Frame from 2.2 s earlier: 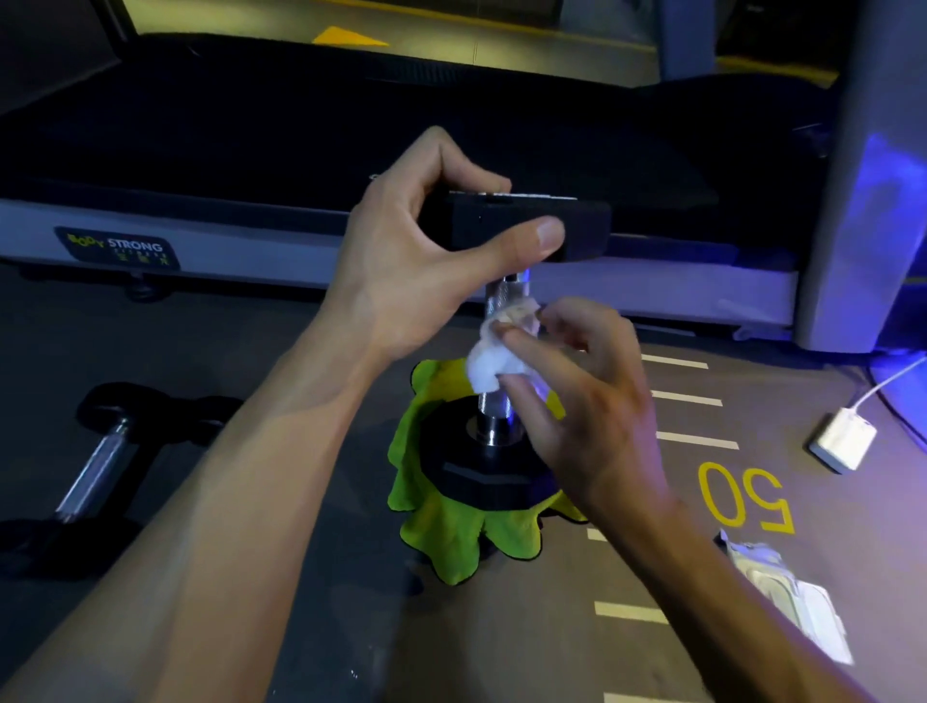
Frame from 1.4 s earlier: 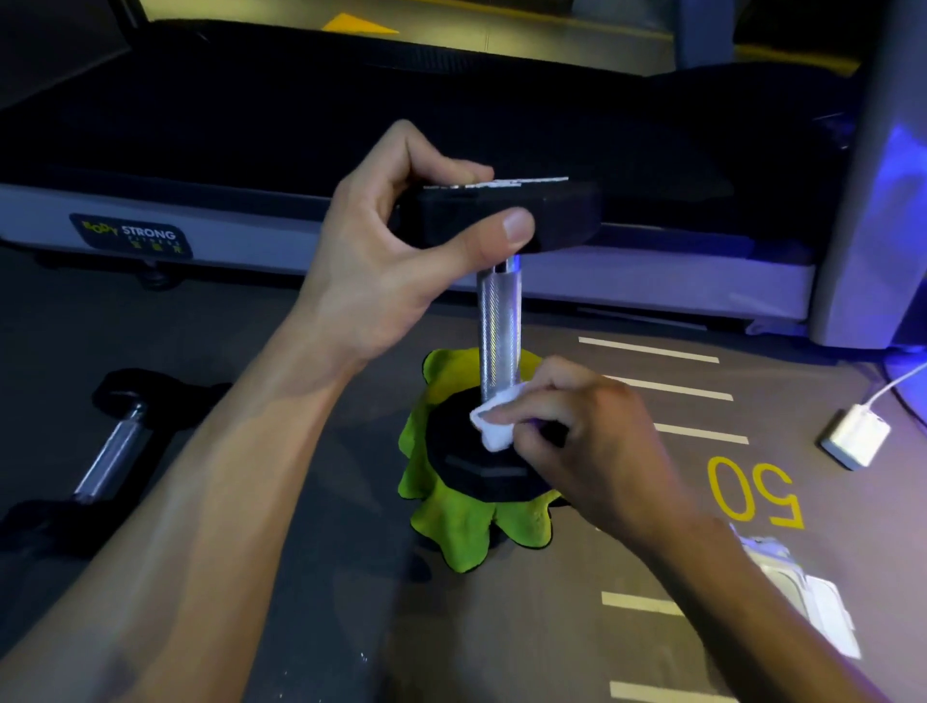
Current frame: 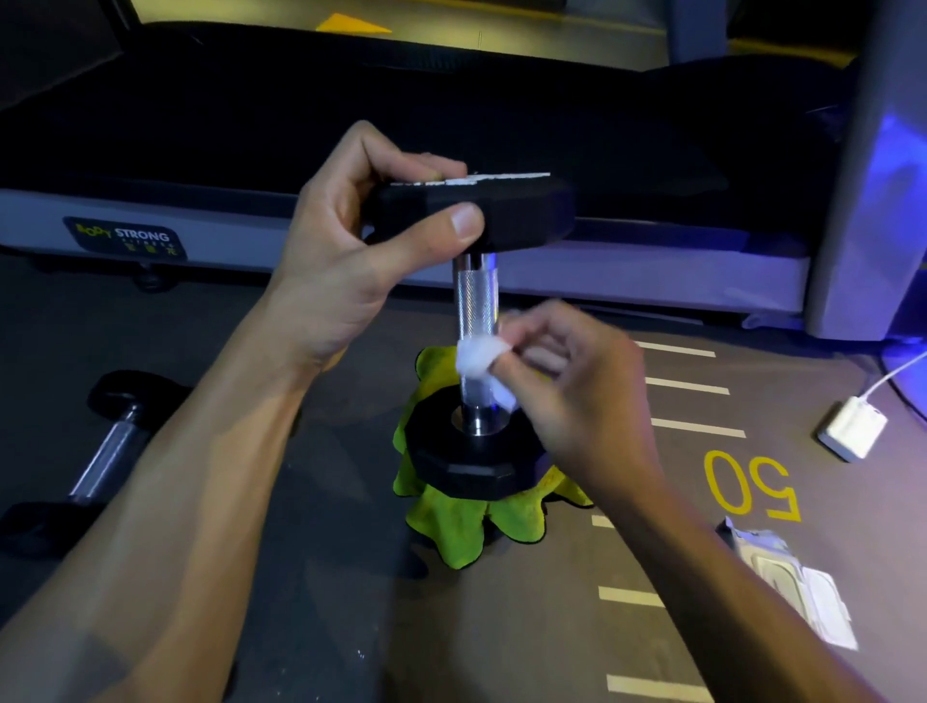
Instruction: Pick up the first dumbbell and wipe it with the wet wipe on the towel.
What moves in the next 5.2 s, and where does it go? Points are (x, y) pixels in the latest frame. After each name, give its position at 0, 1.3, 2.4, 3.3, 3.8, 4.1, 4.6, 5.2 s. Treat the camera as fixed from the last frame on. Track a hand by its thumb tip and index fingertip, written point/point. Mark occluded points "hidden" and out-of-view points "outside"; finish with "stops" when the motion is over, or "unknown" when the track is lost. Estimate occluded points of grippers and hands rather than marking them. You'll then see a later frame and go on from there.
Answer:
black dumbbell with faceted heads: (477, 326) (475, 328) (502, 348) stops
white wet wipe: (485, 365) (512, 334) (497, 442) (549, 415) (573, 379) (566, 369) (483, 406) (512, 405)
left hand: (467, 213)/(423, 186) (476, 203)/(427, 180) (553, 241)/(486, 196) stops
right hand: (480, 360)/(501, 350) (505, 313)/(524, 326) (526, 478)/(513, 455) (581, 402)/(552, 409) (595, 328)/(623, 351) (579, 327)/(600, 357) (537, 263)/(454, 358) (494, 432)/(489, 416)

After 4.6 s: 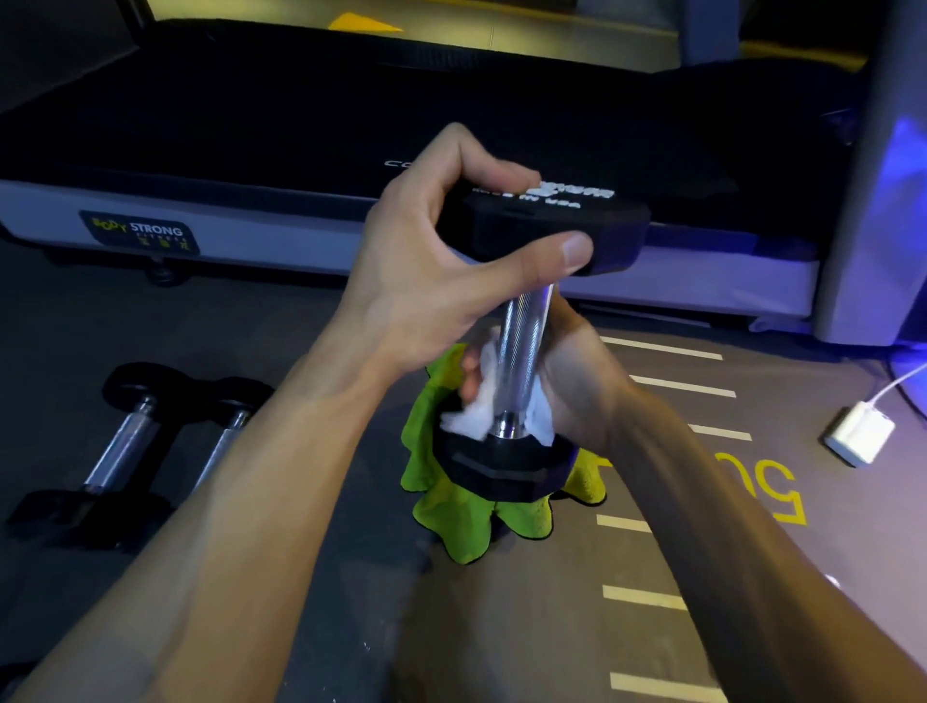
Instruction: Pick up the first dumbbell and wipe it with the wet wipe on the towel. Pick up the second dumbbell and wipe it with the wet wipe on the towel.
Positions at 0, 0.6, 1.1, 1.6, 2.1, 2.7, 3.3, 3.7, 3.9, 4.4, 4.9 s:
black dumbbell with faceted heads: (521, 345) (518, 342) (518, 337) (517, 339) (510, 350) (511, 353) (403, 341) (281, 433) (293, 486) (307, 497) (318, 496)
white wet wipe: (495, 401) (524, 401) (515, 394) (491, 317) (487, 327) (523, 397) (477, 395) (322, 528) (332, 554) (339, 512) (318, 498)
left hand: (571, 240)/(510, 197) (576, 238)/(510, 196) (567, 236)/(507, 196) (567, 225)/(510, 189) (553, 251)/(500, 207) (535, 280)/(462, 224) (400, 319)/(412, 325) (303, 399)/(298, 420) (311, 456)/(305, 476) (321, 468)/(310, 491) (234, 431)/(217, 436)
right hand: (551, 262)/(469, 353) (506, 428)/(501, 412) (501, 410)/(484, 413) (519, 278)/(490, 291) (508, 286)/(487, 278) (494, 410)/(491, 409) (481, 408)/(440, 379) (331, 524)/(325, 527) (333, 554)/(335, 554) (341, 507)/(343, 512) (320, 500)/(311, 490)

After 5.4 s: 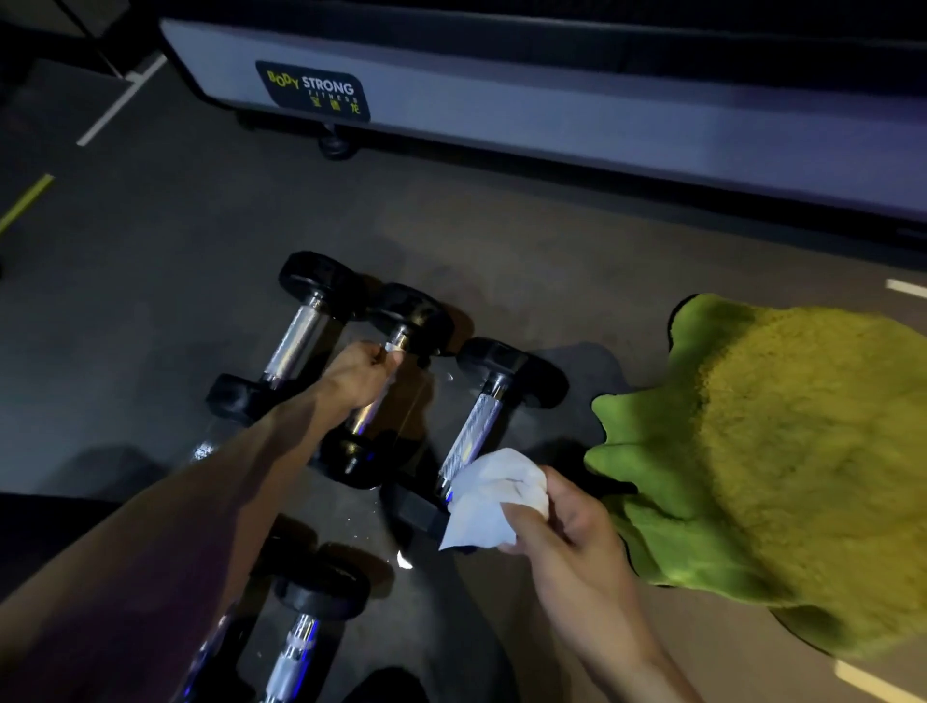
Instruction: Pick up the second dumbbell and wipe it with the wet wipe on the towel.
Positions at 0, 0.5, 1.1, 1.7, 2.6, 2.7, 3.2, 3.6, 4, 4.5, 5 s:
black dumbbell with round heads: (377, 386) (417, 322) hidden outside hidden hidden hidden hidden hidden hidden hidden
white wet wipe: (494, 497) (634, 529) outside outside outside outside outside outside outside outside outside
left hand: (395, 352)/(389, 376) (416, 240)/(445, 257) outside outside unknown
right hand: (508, 510)/(485, 484) (662, 519)/(636, 516) outside outside outside outside outside outside outside outside outside

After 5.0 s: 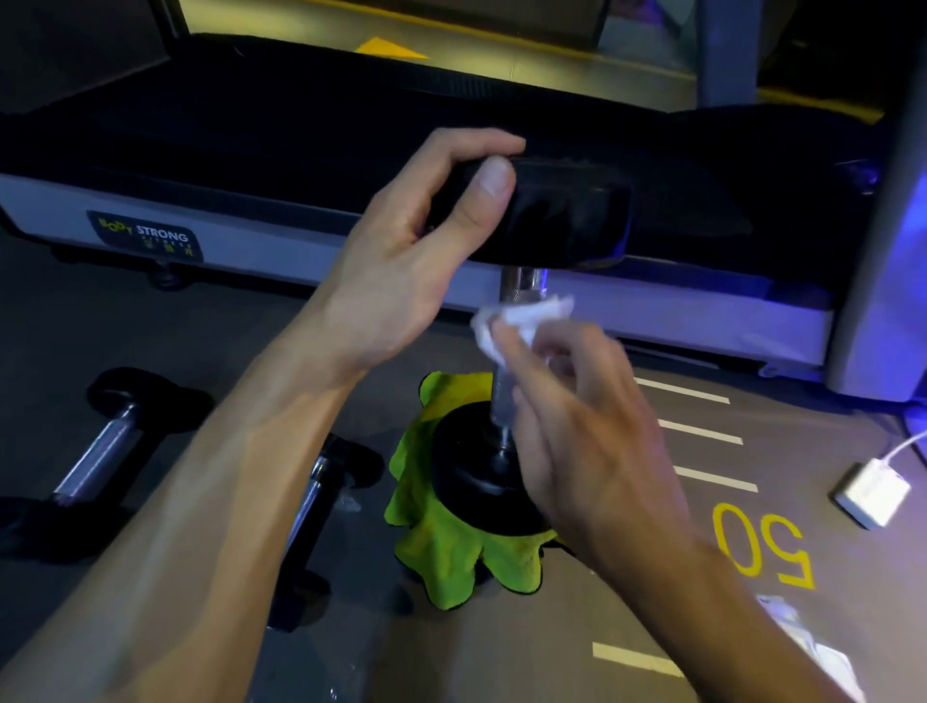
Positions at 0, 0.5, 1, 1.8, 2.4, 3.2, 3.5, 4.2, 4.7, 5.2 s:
white wet wipe: (519, 322) (526, 298) (520, 358) (509, 414) (508, 445) (505, 383) (520, 352) (490, 373) (507, 371) (516, 318)
left hand: (492, 171)/(521, 155) (498, 169)/(523, 151) (508, 173)/(506, 155) (545, 200)/(480, 166) (549, 219)/(483, 175) (543, 213)/(497, 169) (552, 220)/(508, 172) (558, 218)/(513, 170) (552, 207)/(505, 167) (551, 210)/(504, 167)
right hand: (529, 397)/(505, 322) (517, 375)/(527, 290) (521, 429)/(512, 354) (533, 472)/(502, 414) (554, 444)/(508, 452) (526, 412)/(499, 399) (548, 373)/(521, 355) (509, 398)/(473, 365) (474, 461)/(489, 360) (493, 377)/(507, 302)

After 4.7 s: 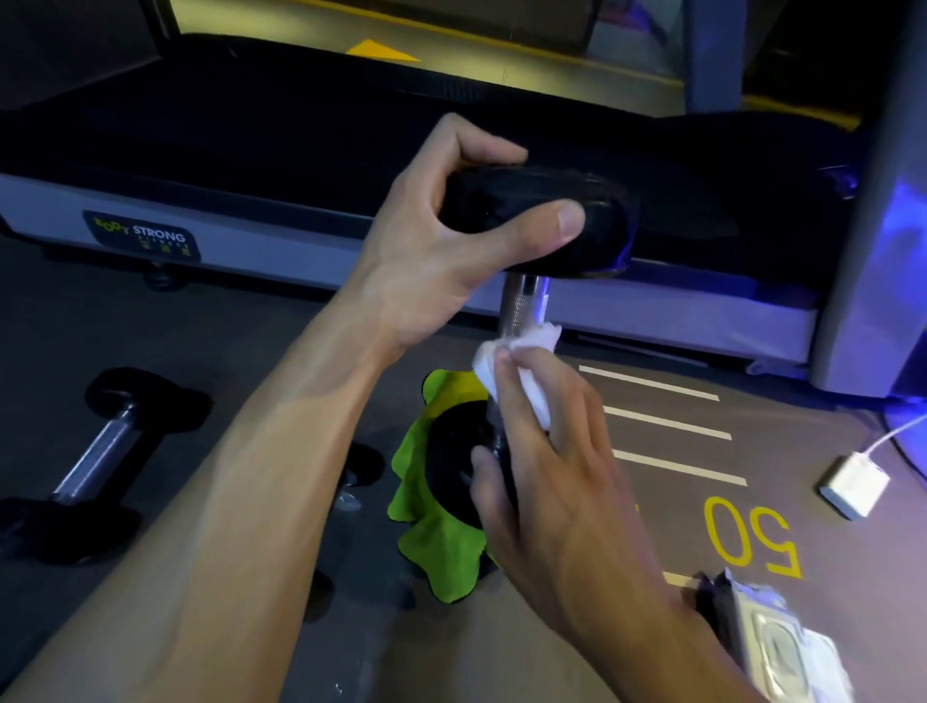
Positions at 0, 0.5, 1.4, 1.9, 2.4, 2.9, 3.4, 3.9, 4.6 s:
black dumbbell with round heads: (519, 348) (518, 348) (520, 352) (505, 355) (501, 356) (500, 348) (514, 356) stops
white wet wipe: (517, 365) (525, 315) (492, 434) (513, 441) (495, 360) (483, 379) (481, 382) (507, 373) (535, 301)
left hand: (564, 210)/(516, 172) (563, 213)/(515, 172) (601, 224)/(519, 175) (543, 221)/(494, 180) (534, 224)/(497, 175) (532, 214)/(488, 171) (568, 228)/(520, 178) (562, 218)/(513, 173) (572, 215)/(517, 171)
right hand: (487, 451)/(499, 355) (503, 372)/(515, 300) (457, 476)/(464, 449) (537, 449)/(509, 449) (521, 370)/(504, 357) (504, 410)/(470, 386) (488, 428)/(478, 388) (520, 413)/(493, 378) (512, 383)/(512, 311)

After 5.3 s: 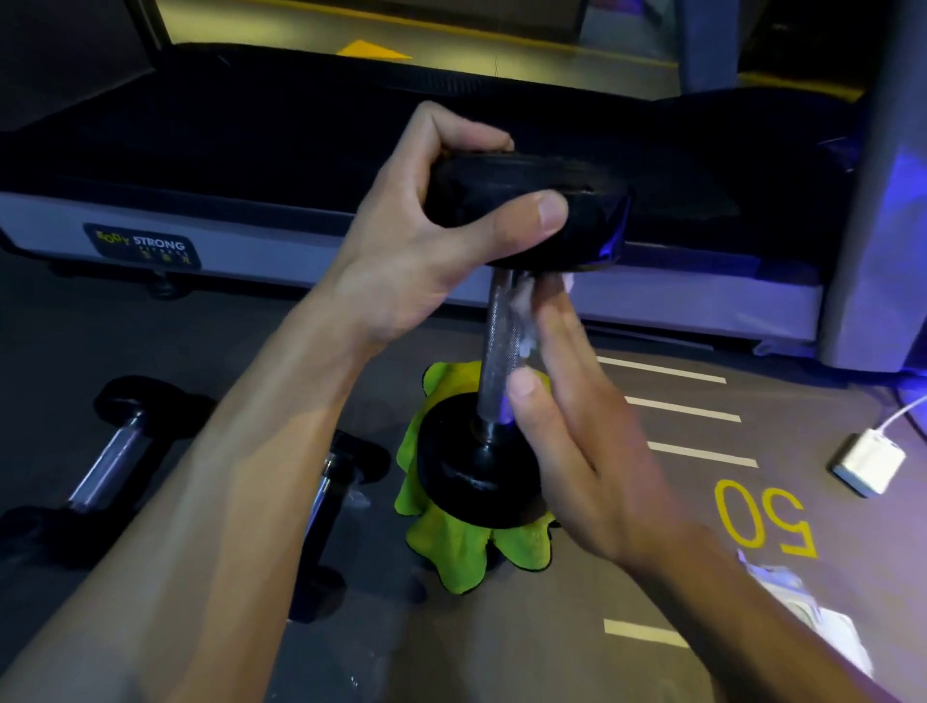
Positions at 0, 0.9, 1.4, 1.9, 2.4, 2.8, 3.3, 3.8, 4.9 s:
white wet wipe: (530, 304) (509, 430) (517, 406) (571, 360) (541, 310) (538, 308) (493, 305) (521, 290) (515, 293)
left hand: (544, 203)/(496, 157) (538, 198)/(500, 152) (528, 193)/(487, 151) (540, 197)/(498, 151) (543, 195)/(498, 150) (550, 196)/(500, 149) (552, 207)/(500, 154) (552, 188)/(496, 147) (547, 193)/(493, 150)
right hand: (517, 366)/(536, 272) (520, 438)/(504, 411) (526, 400)/(534, 410) (566, 328)/(580, 348) (531, 300)/(527, 328) (524, 303)/(549, 275) (494, 304)/(479, 296) (515, 278)/(517, 278) (474, 291)/(492, 312)

